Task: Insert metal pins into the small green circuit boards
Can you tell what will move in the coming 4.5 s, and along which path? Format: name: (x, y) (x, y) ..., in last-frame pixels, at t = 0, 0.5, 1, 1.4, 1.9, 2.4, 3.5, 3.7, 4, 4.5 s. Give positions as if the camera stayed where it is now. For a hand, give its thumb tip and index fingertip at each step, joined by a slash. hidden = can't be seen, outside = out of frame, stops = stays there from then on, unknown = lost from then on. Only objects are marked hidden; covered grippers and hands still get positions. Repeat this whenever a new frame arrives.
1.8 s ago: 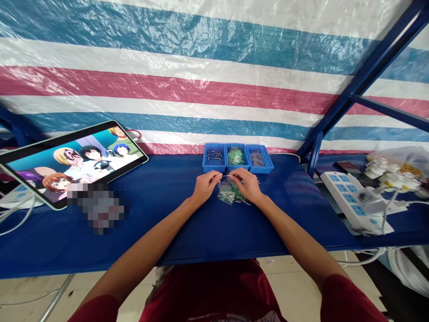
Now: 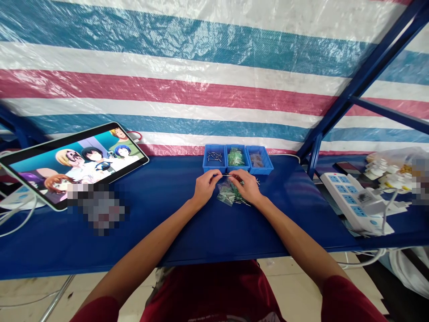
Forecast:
left hand: (221, 175)/(222, 178) (221, 175)/(221, 180) (224, 177)/(225, 177) (221, 177)/(223, 177) (224, 178)/(227, 174) (225, 179)/(225, 174) (222, 176)/(221, 188) (222, 176)/(223, 180) (224, 177)/(224, 179) (222, 177)/(222, 183)

